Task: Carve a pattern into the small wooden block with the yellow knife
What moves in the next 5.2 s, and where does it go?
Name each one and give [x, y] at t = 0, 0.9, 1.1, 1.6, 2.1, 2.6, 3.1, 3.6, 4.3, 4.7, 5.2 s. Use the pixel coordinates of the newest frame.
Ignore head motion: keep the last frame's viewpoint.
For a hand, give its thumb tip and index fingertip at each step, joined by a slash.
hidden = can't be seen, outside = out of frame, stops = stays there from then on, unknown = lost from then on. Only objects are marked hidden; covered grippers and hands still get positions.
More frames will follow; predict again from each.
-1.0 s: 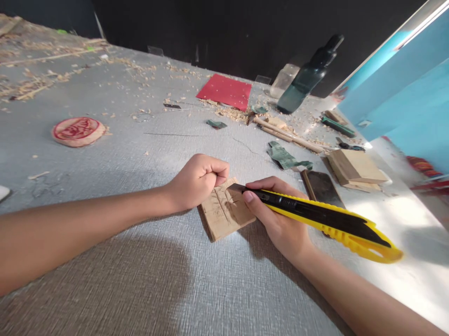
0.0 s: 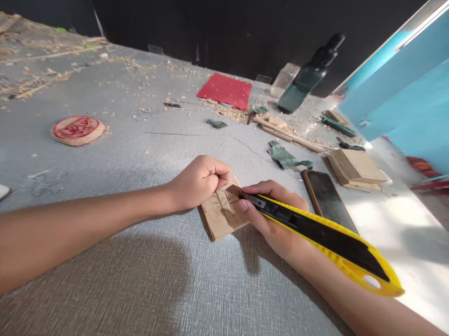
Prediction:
yellow and black utility knife: [309, 228] [318, 254] [312, 249] [323, 260] [324, 262] [306, 250] [327, 262] [311, 252] [317, 256] [333, 267] [327, 262]
right hand: [238, 199]/[244, 195] [248, 215]/[245, 217] [248, 212]/[244, 211] [250, 223]/[249, 223] [250, 225]/[250, 222] [245, 214]/[243, 210] [251, 224]/[252, 224] [247, 217]/[244, 215] [249, 218]/[245, 218] [252, 228]/[255, 238] [248, 225]/[250, 228]

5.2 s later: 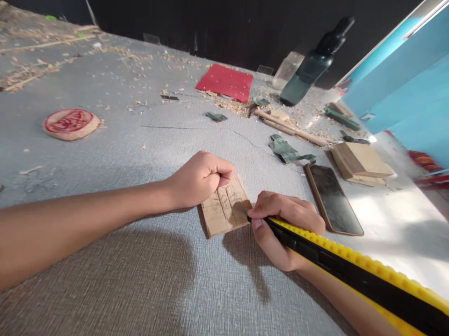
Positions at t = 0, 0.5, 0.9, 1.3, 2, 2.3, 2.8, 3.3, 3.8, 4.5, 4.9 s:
yellow and black utility knife: [335, 260] [330, 265] [330, 260] [333, 257] [329, 232] [322, 223] [330, 222] [324, 198] [302, 200] [301, 182] [303, 181]
right hand: [249, 221]/[252, 225] [250, 225]/[253, 230] [253, 223]/[251, 223] [255, 214]/[253, 216] [256, 192]/[260, 187] [246, 194]/[247, 192] [251, 194]/[255, 198] [263, 174]/[269, 174] [265, 177]/[269, 169] [278, 170]/[274, 175] [276, 175]/[274, 176]

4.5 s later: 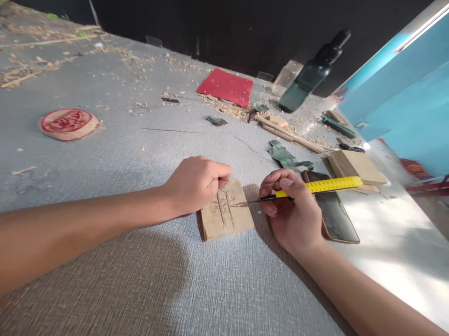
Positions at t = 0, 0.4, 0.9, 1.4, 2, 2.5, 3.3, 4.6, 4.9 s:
right hand: [277, 177]/[274, 182] [276, 181]/[274, 182] [267, 177]/[267, 177] [268, 176]/[266, 176] [269, 174]/[266, 177] [269, 174]/[266, 177] [269, 175]/[266, 179] [272, 176]/[272, 178] [267, 179]/[267, 180]

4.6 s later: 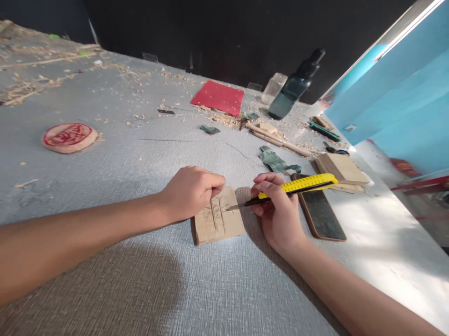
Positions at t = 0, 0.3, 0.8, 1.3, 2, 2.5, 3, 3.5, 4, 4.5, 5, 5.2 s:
right hand: [259, 181]/[260, 182] [254, 183]/[255, 185] [251, 186]/[251, 186] [255, 184]/[255, 184] [252, 186]/[250, 187] [257, 184]/[255, 186] [265, 176]/[258, 184] [259, 179]/[256, 184] [265, 175]/[256, 184] [263, 178]/[255, 185] [262, 178]/[257, 182] [262, 176]/[257, 181]

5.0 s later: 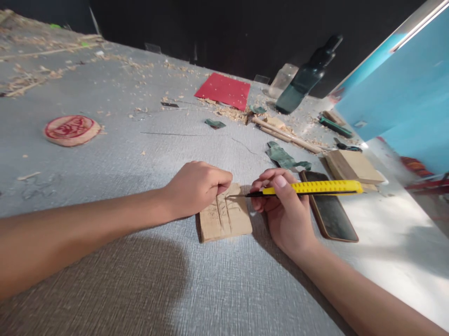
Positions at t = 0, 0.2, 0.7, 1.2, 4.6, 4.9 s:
yellow and black utility knife: [294, 189] [294, 189] [298, 195] [298, 198] [310, 192] [309, 191]
left hand: [215, 186]/[213, 194] [215, 186]/[214, 194] [215, 186]/[213, 195] [215, 186]/[214, 195] [239, 178]/[230, 187] [230, 162]/[229, 171]
right hand: [274, 174]/[266, 178] [273, 173]/[267, 178] [258, 181]/[269, 173] [256, 183]/[266, 173] [269, 174]/[270, 176] [267, 175]/[269, 176]

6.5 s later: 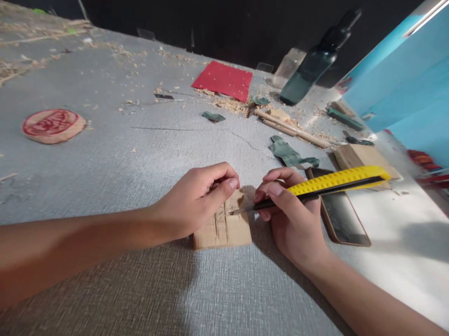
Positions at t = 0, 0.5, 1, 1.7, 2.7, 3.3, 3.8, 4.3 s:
yellow and black utility knife: [309, 189] [310, 193] [312, 191] [312, 195] [309, 197] [325, 238] [334, 250] [328, 275]
small wooden block with carved lines: [221, 218] [219, 219] [220, 219] [219, 219] [217, 220] [218, 223] [220, 230] [220, 229]
right hand: [265, 183]/[269, 182] [264, 188]/[267, 183] [265, 187]/[268, 181] [263, 189]/[265, 185] [257, 199]/[258, 188] [273, 219]/[272, 219] [251, 237]/[268, 236] [240, 256]/[261, 251]

